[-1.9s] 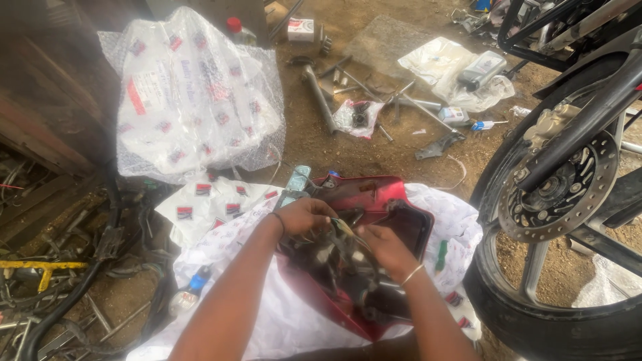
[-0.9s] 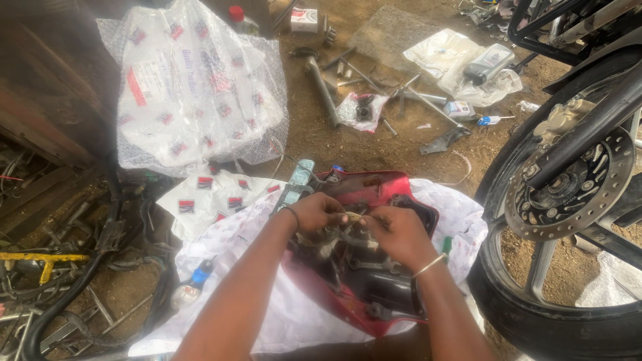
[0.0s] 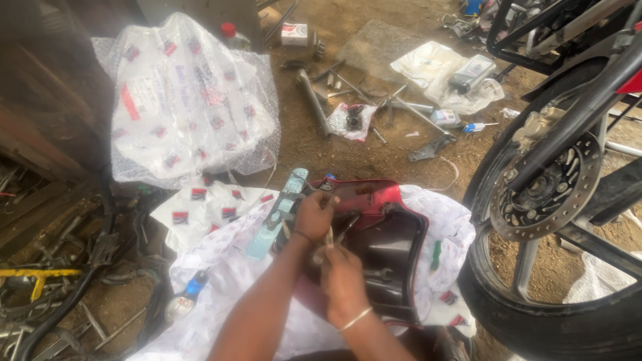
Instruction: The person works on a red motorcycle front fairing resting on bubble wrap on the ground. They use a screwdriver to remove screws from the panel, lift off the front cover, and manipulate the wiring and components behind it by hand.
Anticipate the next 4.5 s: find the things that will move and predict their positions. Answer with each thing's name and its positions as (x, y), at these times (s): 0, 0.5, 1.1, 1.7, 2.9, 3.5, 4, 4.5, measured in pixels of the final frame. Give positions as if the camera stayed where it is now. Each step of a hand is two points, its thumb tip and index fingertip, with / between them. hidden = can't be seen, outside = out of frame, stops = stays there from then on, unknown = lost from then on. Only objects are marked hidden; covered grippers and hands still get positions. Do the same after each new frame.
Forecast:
red motorcycle front fairing: (356, 256) (356, 256) (358, 240) (358, 236) (350, 229) (345, 237) stops
wiring harness with bulb socket: (328, 236) (331, 241) (343, 260) (336, 255) (313, 236) (316, 246) (318, 239) (317, 240)
left hand: (337, 196)/(333, 199) (340, 195)/(336, 203) (344, 252)/(340, 251) (317, 276)/(317, 263) (312, 211)/(308, 221) (302, 232)/(295, 235) (298, 260)/(290, 259) (296, 271)/(293, 267)

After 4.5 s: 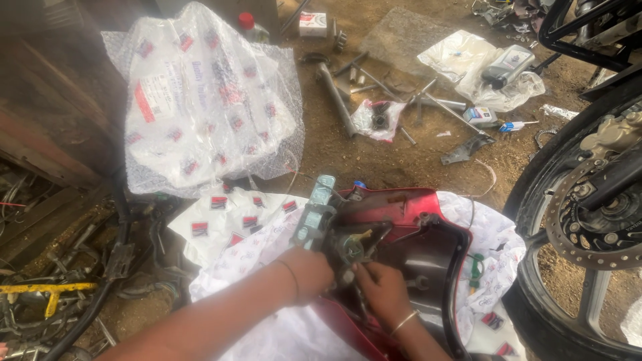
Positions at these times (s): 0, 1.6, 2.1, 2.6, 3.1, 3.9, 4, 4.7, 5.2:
red motorcycle front fairing: (389, 263) (403, 278) (410, 281) (417, 287) (413, 298) (428, 292) (427, 291) (437, 293) (439, 297)
wiring harness with bulb socket: (349, 259) (356, 298) (356, 302) (355, 295) (365, 306) (395, 321) (390, 314) (397, 309) (394, 316)
right hand: (355, 267)/(356, 277) (350, 273)/(355, 268) (357, 278)/(360, 276) (357, 271)/(359, 273) (362, 273)/(356, 277) (378, 307)/(381, 300) (378, 309)/(385, 303) (384, 310)/(396, 306) (383, 314)/(396, 313)

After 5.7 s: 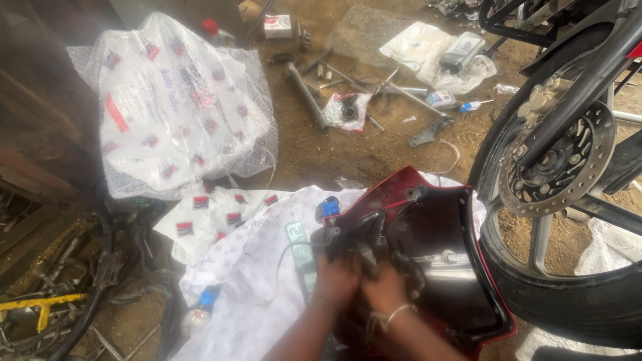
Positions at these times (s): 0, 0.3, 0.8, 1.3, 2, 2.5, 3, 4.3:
red motorcycle front fairing: (409, 259) (413, 269) (410, 271) (413, 266) (362, 223) (375, 234) (350, 249) (379, 264)
wiring harness with bulb socket: (371, 281) (373, 282) (373, 287) (377, 291) (356, 286) (525, 197) (456, 224) (454, 234)
left hand: (351, 272)/(354, 253) (352, 279)/(356, 258) (352, 284)/(356, 263) (360, 288)/(367, 266) (350, 265)/(348, 251) (352, 259)/(335, 239) (323, 284)/(303, 248) (368, 253)/(351, 249)
right hand: (363, 280)/(369, 275) (362, 288)/(374, 283) (367, 268)/(375, 289) (373, 280)/(364, 289) (384, 280)/(382, 289) (465, 179)/(462, 198) (426, 225)/(430, 221) (380, 230)/(380, 212)

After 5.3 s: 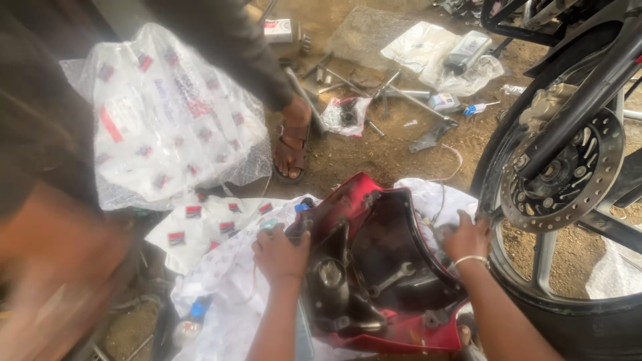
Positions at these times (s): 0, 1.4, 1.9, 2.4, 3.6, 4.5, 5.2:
red motorcycle front fairing: (371, 266) (371, 279) (357, 298) (326, 297) (327, 276) (329, 295) (325, 298)
steel open-ended spanner: (391, 279) hidden (381, 262) hidden hidden hidden hidden
left hand: (304, 229)/(279, 222) (317, 236)/(298, 213) (304, 252)/(299, 206) (311, 253)/(322, 212) (329, 250)/(322, 213) (330, 251)/(323, 220) (325, 248)/(324, 220)
right hand: (435, 233)/(455, 211) (370, 297)/(363, 288) (377, 267)/(374, 259) (346, 269)/(364, 269) (338, 265)/(344, 254) (346, 269)/(346, 272) (342, 272)/(348, 274)

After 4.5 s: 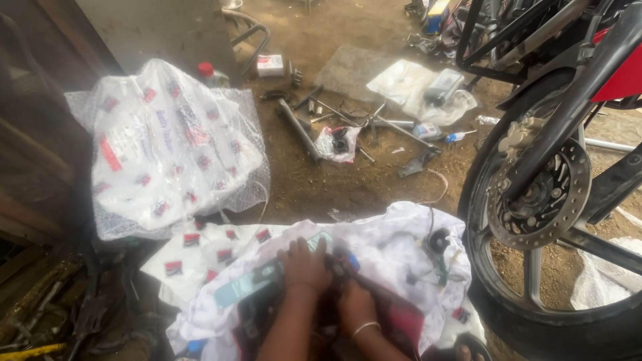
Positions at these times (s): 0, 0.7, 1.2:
right hand: (345, 290)/(345, 293) (342, 292)/(347, 295) (340, 278)/(350, 282)

